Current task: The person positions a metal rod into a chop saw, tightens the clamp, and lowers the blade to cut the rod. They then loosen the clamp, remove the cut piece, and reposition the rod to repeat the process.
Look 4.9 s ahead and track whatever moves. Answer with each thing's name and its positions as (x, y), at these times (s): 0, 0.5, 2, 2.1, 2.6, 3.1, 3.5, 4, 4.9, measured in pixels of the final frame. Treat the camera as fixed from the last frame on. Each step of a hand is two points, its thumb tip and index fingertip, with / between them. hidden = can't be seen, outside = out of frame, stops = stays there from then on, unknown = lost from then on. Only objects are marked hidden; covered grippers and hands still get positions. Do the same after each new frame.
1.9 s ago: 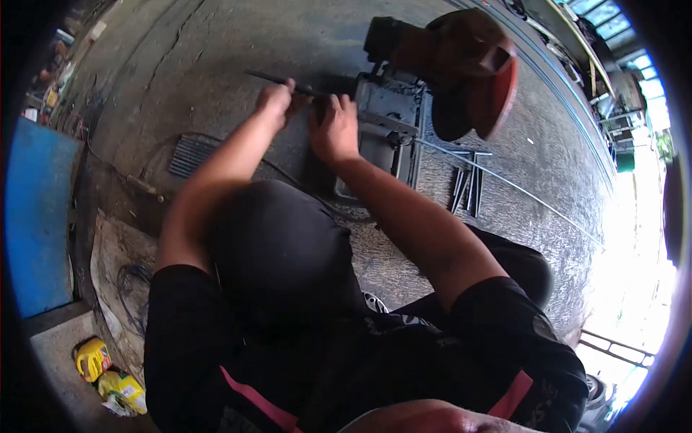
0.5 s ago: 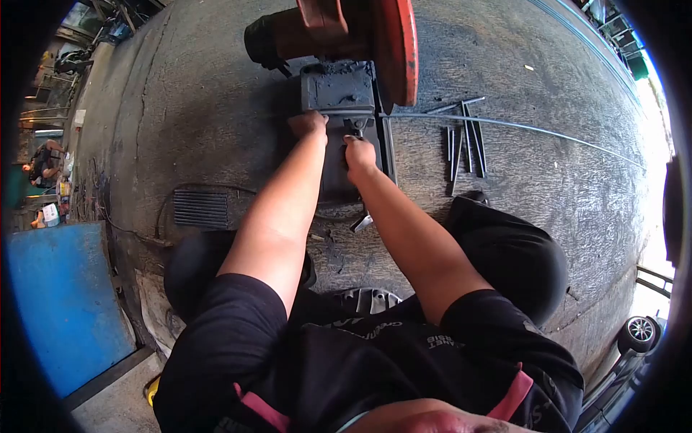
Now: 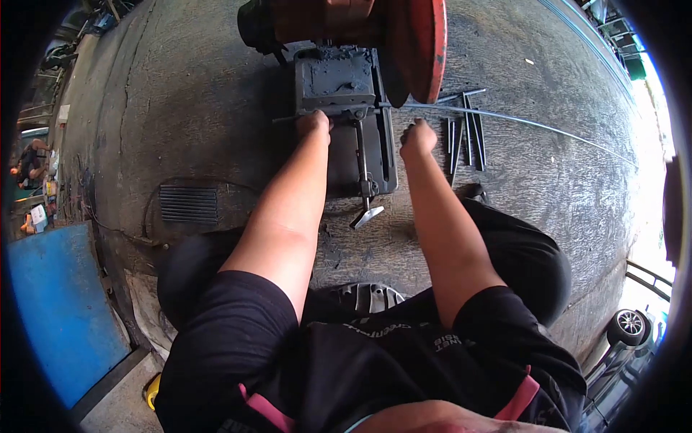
long silver metal rod: (500, 116) (499, 115) (496, 117) (499, 118) (503, 121) (493, 119) (495, 119) (482, 117) (475, 117)
left hand: (320, 111)/(317, 112) (317, 110)/(316, 113) (312, 108)/(317, 117) (304, 112)/(312, 120) (293, 125)/(298, 124) (293, 126)/(297, 124) (291, 127)/(295, 126) (292, 125)/(298, 125) (294, 116)/(294, 120)
right hand: (417, 118)/(413, 118) (416, 108)/(409, 112) (450, 98)/(444, 104) (462, 99)/(456, 106) (450, 106)/(445, 105) (420, 108)/(420, 107) (447, 107)/(444, 110) (422, 103)/(417, 107) (398, 105)/(400, 108)

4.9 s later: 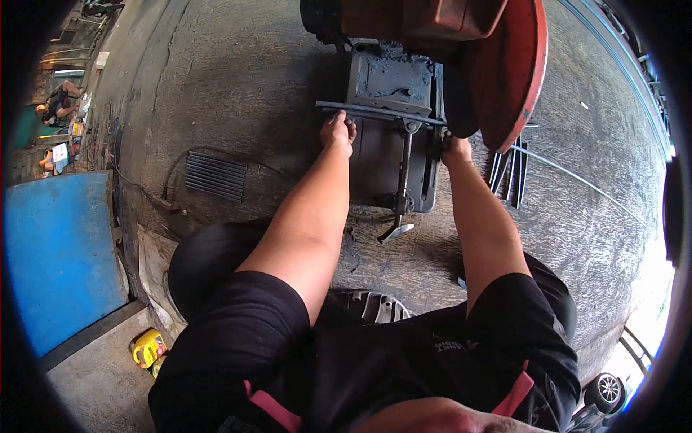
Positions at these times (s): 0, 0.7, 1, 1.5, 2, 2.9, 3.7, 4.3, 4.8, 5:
long silver metal rod: (521, 149) (521, 149) (520, 149) (517, 148) (514, 146) stops
left hand: (342, 111)/(342, 115) (334, 106)/(334, 109) (341, 104)/(340, 110) (339, 105)/(338, 111) (341, 104)/(343, 112) (337, 105)/(341, 111) stops
right hand: (452, 124)/(452, 128) (458, 123)/(458, 129) (458, 127)/(458, 129) (456, 144)/(455, 140) (450, 142)/(451, 137) (448, 131)/(447, 121) (447, 141)/(446, 135) (441, 128)/(441, 114) (443, 135)/(443, 129) (445, 136)/(444, 131)

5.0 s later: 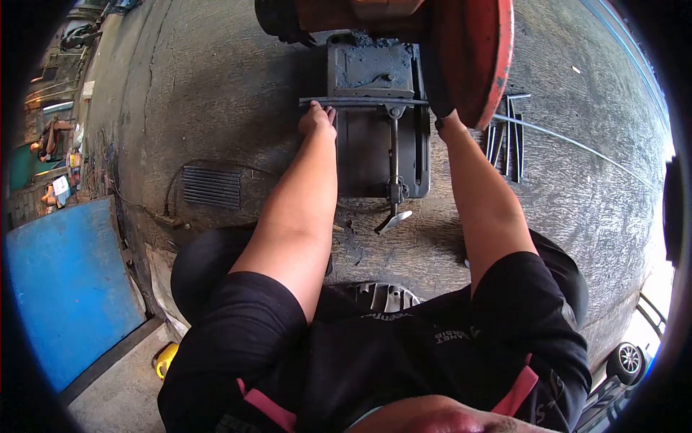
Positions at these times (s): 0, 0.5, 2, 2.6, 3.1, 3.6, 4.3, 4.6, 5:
short dark metal rod: (361, 104) (362, 104) (347, 102) hidden hidden hidden hidden hidden hidden
long silver metal rod: (504, 118) (503, 118) (526, 140) stops
red chop saw: (398, 19) (398, 19) (397, 40) (390, 77) (390, 90) stops
right hand: (435, 116)/(434, 111) (432, 107)/(433, 113) (466, 8)/outside (456, 121)/(441, 102) (450, 146)/(435, 135) (444, 146)/(434, 135) (442, 143)/(439, 122) stops

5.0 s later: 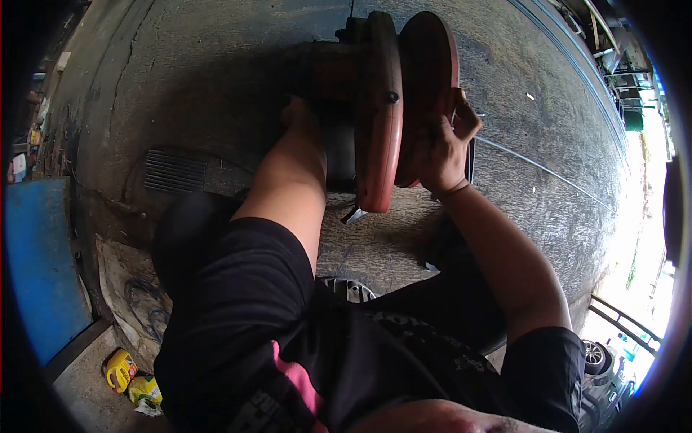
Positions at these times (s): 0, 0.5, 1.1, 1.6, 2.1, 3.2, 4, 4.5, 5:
left hand: (292, 93)/(296, 96) (290, 93)/(298, 95) (307, 96)/(300, 99) (305, 115)/(297, 109) (309, 112)/(299, 110) (293, 96)/(280, 94) (293, 97)/(280, 94) (295, 98)/(277, 93) (300, 100)/(296, 104)
right hand: (422, 130)/(424, 116) (434, 113)/(432, 90) (437, 118)/(434, 96) (427, 139)/(421, 123) stops

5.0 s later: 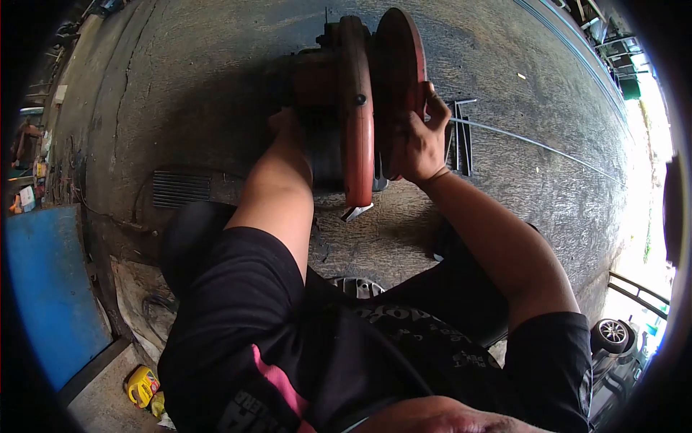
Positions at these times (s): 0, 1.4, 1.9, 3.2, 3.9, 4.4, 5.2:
short dark metal rod: hidden hidden hidden (243, 140) (211, 102) (297, 90) (254, 132)
left hand: (292, 108)/(288, 113) (286, 108)/(287, 111) (262, 120)/(264, 121) (200, 136)/(215, 134) (119, 116)/(133, 91) (263, 82)/(256, 57) (252, 115)/(246, 116)
right hand: (402, 127)/(397, 113) (402, 126)/(397, 112) (403, 124)/(396, 113) (352, 167)/(360, 145) (328, 85)/(296, 105) (420, 43)/(374, 55) (282, 202)/(292, 195)

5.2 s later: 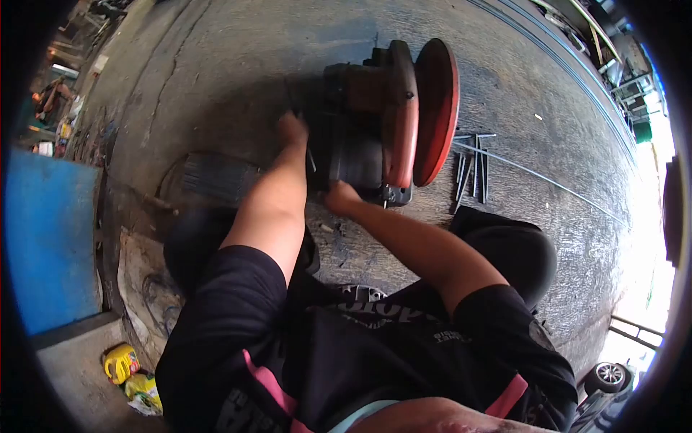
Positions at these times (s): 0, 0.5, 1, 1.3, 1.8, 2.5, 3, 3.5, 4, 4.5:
red chop saw: (398, 102) (398, 102) (398, 102) (400, 99) (400, 91) (405, 66) stops
left hand: (300, 115)/(294, 116) (302, 149)/(294, 145) (318, 133)/(320, 136) (340, 117)/(342, 119) (343, 120)/(344, 120) (334, 116)/(336, 118) stops
right hand: (318, 194)/(326, 192) (331, 183)/(336, 182) (326, 123)/(337, 121) (452, 74)/(467, 55) (445, 77)/(454, 53) (449, 29)/(452, 24) (454, 22)/(455, 22) (455, 21)/(456, 22) (449, 27)/(453, 26) (448, 26)/(451, 25)

